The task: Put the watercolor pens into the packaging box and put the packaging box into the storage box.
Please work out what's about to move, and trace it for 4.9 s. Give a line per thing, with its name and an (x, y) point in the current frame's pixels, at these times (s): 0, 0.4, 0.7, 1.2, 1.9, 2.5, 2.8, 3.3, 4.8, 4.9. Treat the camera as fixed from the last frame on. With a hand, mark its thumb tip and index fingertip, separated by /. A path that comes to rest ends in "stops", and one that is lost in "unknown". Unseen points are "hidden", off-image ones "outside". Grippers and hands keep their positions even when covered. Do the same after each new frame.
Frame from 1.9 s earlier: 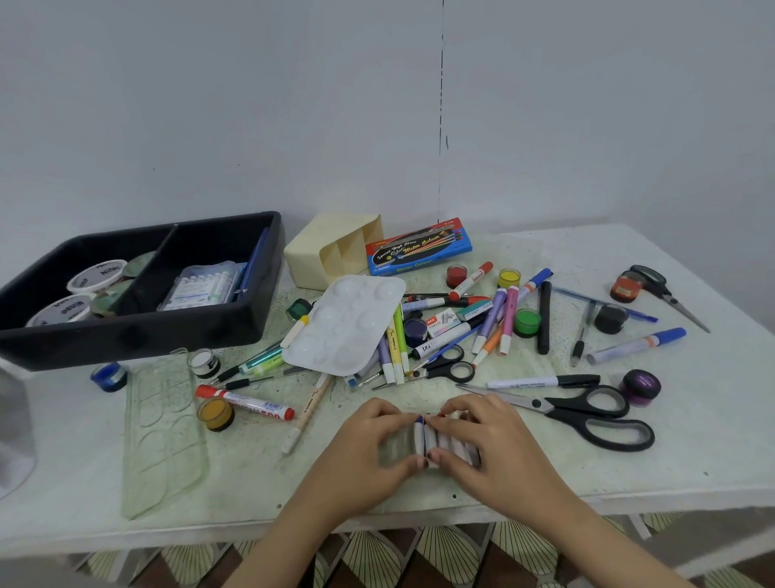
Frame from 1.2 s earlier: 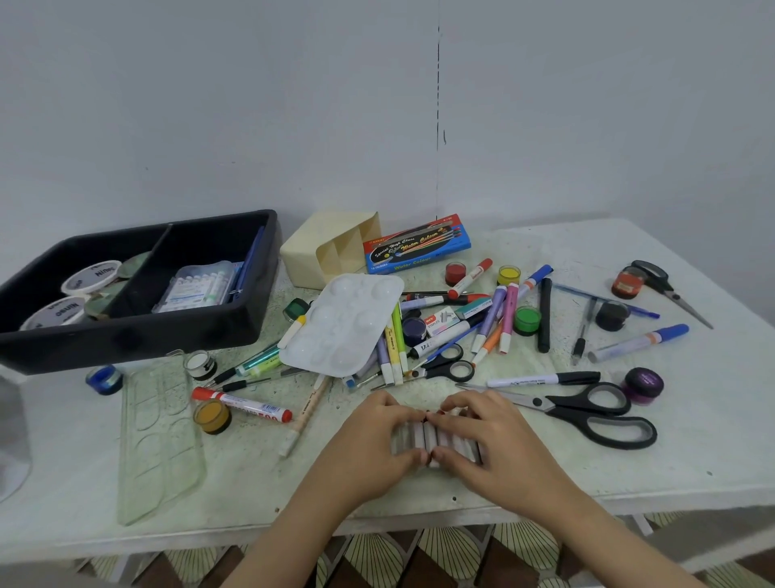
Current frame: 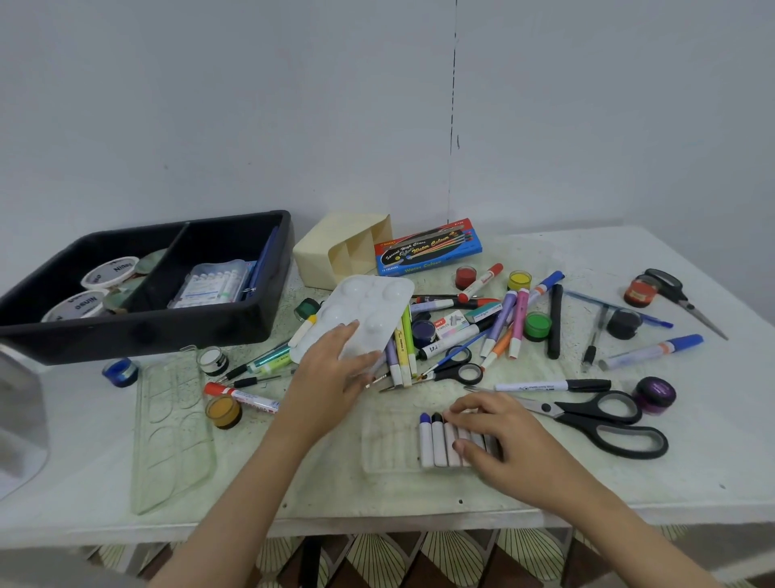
white paint palette: (356, 315) (356, 281) (351, 284) (348, 295) (460, 315) (487, 323) stops
blue-tipped watercolor pen: hidden hidden hidden hidden hidden (350, 316) (353, 308) (342, 292) (393, 430) (393, 431)
orange-tipped watercolor pen: hidden hidden hidden hidden (369, 310) (369, 310) (363, 307) (365, 287) (414, 444) (414, 445)
left hand: (368, 382)/(374, 358) (325, 332)/(348, 302) (306, 331)/(333, 312) (309, 349)/(339, 319) (331, 353)/(331, 319) (352, 304)/(338, 298) (349, 309)/(334, 306) (348, 294)/(343, 288) (401, 411)/(393, 399) (400, 412)/(393, 399)
right hand: (453, 441)/(433, 412) (454, 435)/(434, 413) (448, 420)/(432, 410) (391, 280)/(402, 250) (495, 293)/(478, 269) (368, 307)/(369, 282) (366, 312)/(362, 292) (360, 290)/(367, 291) (401, 442)/(394, 400) (401, 443)/(394, 407)

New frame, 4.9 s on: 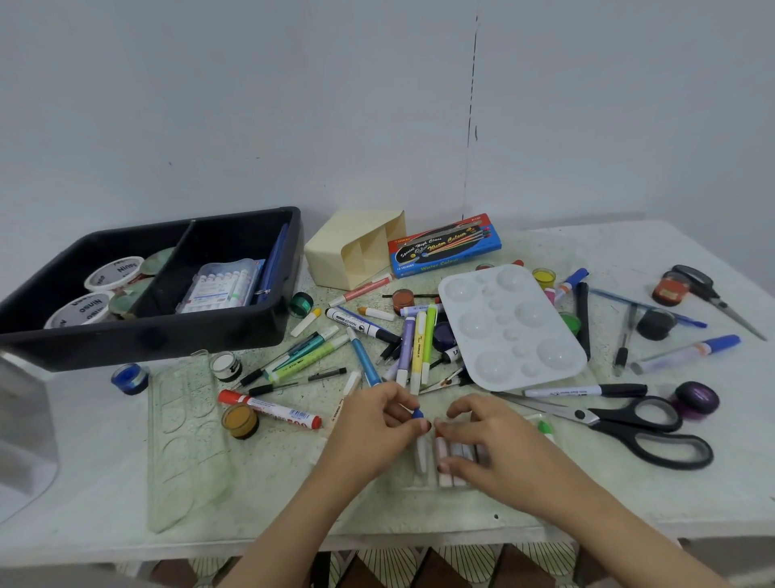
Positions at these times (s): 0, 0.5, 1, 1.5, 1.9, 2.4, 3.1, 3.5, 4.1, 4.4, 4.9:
blue-tipped watercolor pen: (420, 441) (427, 447) (429, 455) stops
yellow-tipped watercolor pen: (306, 323) (306, 323) (306, 323) (306, 323) (306, 323) hidden hidden (336, 312) (391, 432) (396, 451) (400, 459)
ochre-tipped watercolor pen: (377, 314) (377, 314) (377, 314) (377, 314) (377, 314) (377, 314) (367, 299) (410, 378) (414, 442) (413, 456) (414, 459)
left hand: (428, 422)/(421, 408) (436, 423)/(424, 415) (434, 442)/(437, 416) (441, 457)/(439, 417) (427, 438)/(432, 413) (302, 317)/(304, 315) (307, 317)/(300, 318) (332, 312)/(331, 303) (402, 431)/(402, 397) (412, 445)/(405, 404) (407, 457)/(411, 411)
right hand: (432, 455)/(421, 415) (442, 461)/(427, 423) (442, 460)/(427, 422) (443, 463)/(430, 422) (438, 455)/(425, 426) (384, 316)/(376, 315) (372, 298)/(376, 302) (408, 377)/(399, 348) (408, 438)/(404, 407) (411, 444)/(401, 415) (409, 456)/(399, 421)

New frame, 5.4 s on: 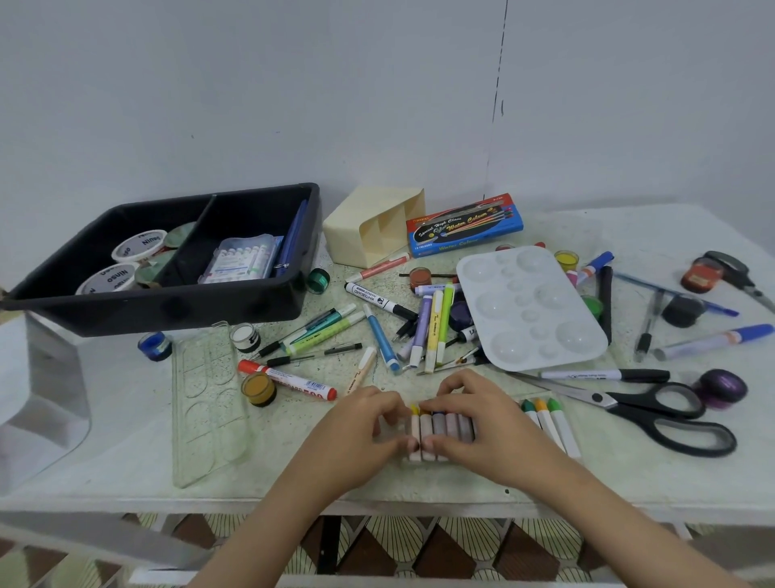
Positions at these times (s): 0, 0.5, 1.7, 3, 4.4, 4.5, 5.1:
blue and red watercolor packaging box: (464, 225) (464, 225) (464, 225) (423, 269) (337, 418) (337, 417) (356, 425)
clear plastic pen tray: (473, 436) (473, 436) (473, 436) (473, 436) (497, 422) (498, 420) (501, 438)
dark blue-tipped watercolor pen: (465, 428) (465, 428) (465, 428) (465, 428) (491, 424) (493, 422) (493, 439)
blue-tipped watercolor pen: (441, 434) (441, 434) (441, 434) (441, 434) (461, 412) (462, 409) (463, 428)
orange-tipped watercolor pen: (453, 432) (453, 432) (453, 432) (453, 432) (476, 417) (477, 415) (478, 431)
yellow-tipped watercolor pen: (415, 433) (415, 435) (420, 419) (420, 419) (435, 414) (436, 411) (439, 431)
ochre-tipped watercolor pen: (427, 434) (427, 434) (432, 419) (432, 419) (450, 416) (451, 414) (452, 433)
left hand: (419, 439)/(418, 419) (425, 457)/(424, 398) (443, 267)/(444, 249) (419, 300)/(422, 248) (299, 468)/(337, 379) (300, 467)/(337, 379) (324, 473)/(358, 384)
right hand: (419, 438)/(413, 398) (420, 442)/(413, 405) (500, 421)/(488, 379) (513, 363)/(500, 343) (505, 484)/(487, 402) (506, 485)/(490, 408) (504, 500)/(489, 401)

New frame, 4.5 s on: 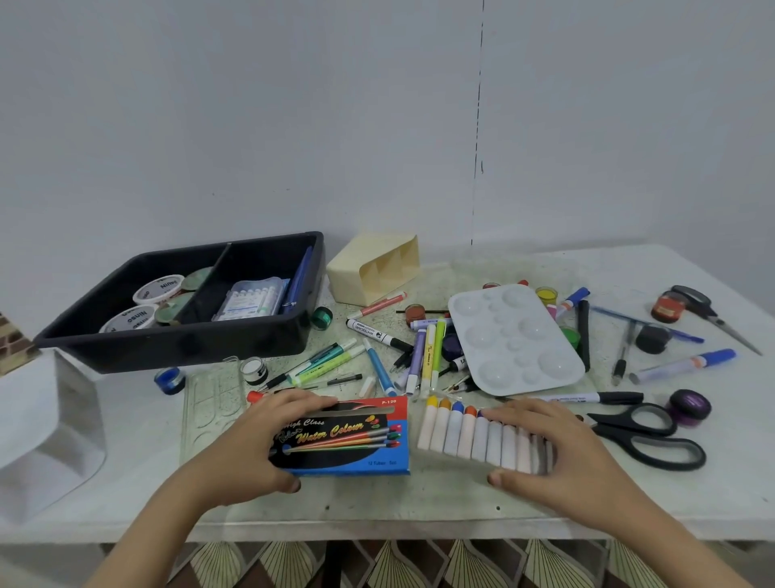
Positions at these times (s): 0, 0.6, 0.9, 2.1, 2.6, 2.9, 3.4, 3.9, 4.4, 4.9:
blue and red watercolor packaging box: (340, 436) (357, 445) (375, 472) (385, 479) (403, 482) (403, 481) (422, 489) (438, 486) (451, 464) (429, 434)
clear plastic pen tray: (487, 438) (491, 455) (510, 471) (518, 481) (505, 488) (503, 485) (527, 498) hidden hidden hidden
dark blue-tipped watercolor pen: (481, 438) (482, 454) (504, 470) (497, 477) hidden hidden hidden hidden hidden hidden
blue-tipped watercolor pen: (454, 428) (456, 446) (478, 467) (472, 478) hidden hidden hidden hidden hidden hidden
orange-tipped watercolor pen: (467, 433) (469, 449) (491, 467) (485, 478) hidden hidden hidden hidden hidden hidden
yellow-tipped watercolor pen: (427, 423) (431, 442) (454, 468) hidden hidden hidden hidden hidden hidden hidden
ochre-tipped watercolor pen: (441, 426) (442, 444) (465, 468) hidden hidden hidden hidden hidden hidden hidden
left hand: (306, 484)/(340, 400) (328, 490)/(359, 406) (348, 510)/(379, 428) (416, 526)/(423, 445) (437, 531)/(442, 447) (433, 536)/(441, 448) (449, 546)/(454, 453) (454, 537)/(455, 450) (462, 514)/(454, 431) (446, 489)/(430, 403)
right hand: (491, 488)/(475, 420) (491, 505)/(475, 414) (518, 512)/(490, 446) (544, 521)/(514, 440) (520, 529)/(494, 452) (540, 530)/(510, 437) (528, 537)/(506, 435) (524, 537)/(502, 426) (513, 478)/(492, 406) (481, 421)/(464, 390)

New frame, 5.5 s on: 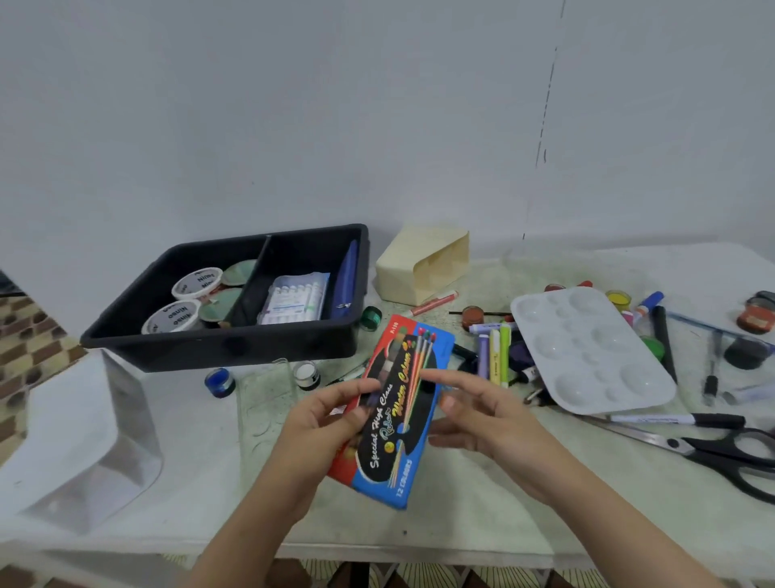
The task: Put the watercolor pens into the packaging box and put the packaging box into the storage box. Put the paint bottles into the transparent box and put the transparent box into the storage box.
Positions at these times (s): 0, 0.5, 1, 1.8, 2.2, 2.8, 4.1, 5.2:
blue and red watercolor packaging box: (394, 409) (326, 292) (293, 291) (286, 293) stops
transparent plastic box: hidden hidden hidden hidden (570, 274) (570, 274) (595, 344) (559, 490)
left hand: (370, 413)/(382, 393) (255, 322)/(261, 301) (240, 319)/(242, 314) (244, 322)/(241, 309) (419, 366)/(430, 337) (501, 352)/(494, 321) (563, 383)/(527, 295) (503, 536)/(475, 440)
right hand: (443, 400)/(424, 372) (346, 300)/(343, 275) (301, 297)/(301, 278) (300, 280)/(303, 264) (485, 306)/(476, 288) (620, 280)/(626, 257) (687, 252)/(642, 276) (657, 475)/(615, 442)

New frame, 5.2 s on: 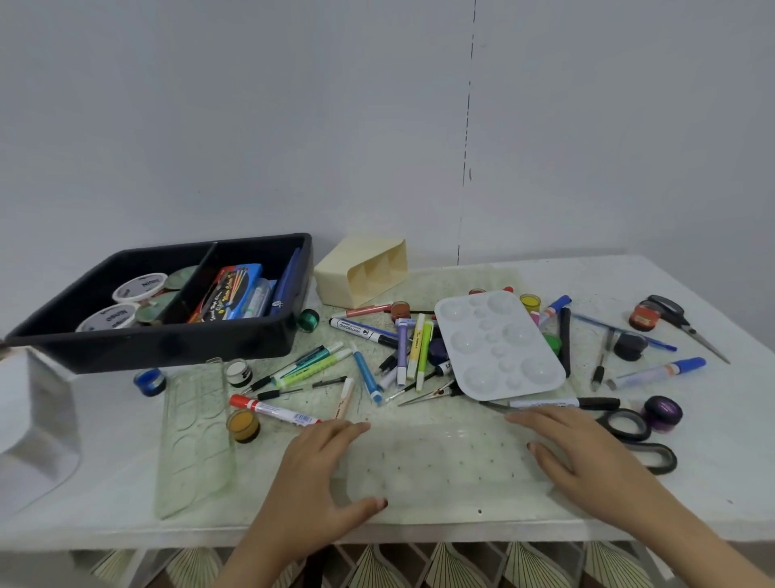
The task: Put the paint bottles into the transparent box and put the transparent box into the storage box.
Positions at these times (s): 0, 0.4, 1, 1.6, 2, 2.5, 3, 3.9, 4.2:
transparent plastic box: (446, 463) (423, 456) stops
ochre yellow paint bottle: (243, 426) (243, 426) (208, 406) (219, 387) (340, 429) (361, 442) stops
dark green paint bottle: (308, 320) (308, 320) (308, 320) (313, 328) (372, 379) (398, 431) (391, 441) (386, 438) (384, 447)
left hand: (389, 505)/(376, 422) (278, 433)/(272, 393) (214, 415)/(196, 401) (222, 398)/(221, 368) (345, 449)/(341, 409) (371, 454)/(374, 423) (365, 452)/(368, 422) (356, 446)/(364, 417) (260, 410)/(267, 387)
right hand: (530, 447)/(503, 421) (451, 398)/(438, 381) (320, 324)/(316, 306) (298, 332)/(312, 310) (361, 389)/(355, 364) (399, 448)/(378, 424) (392, 460)/(371, 435) (382, 448)/(374, 437) (325, 404)/(321, 395)

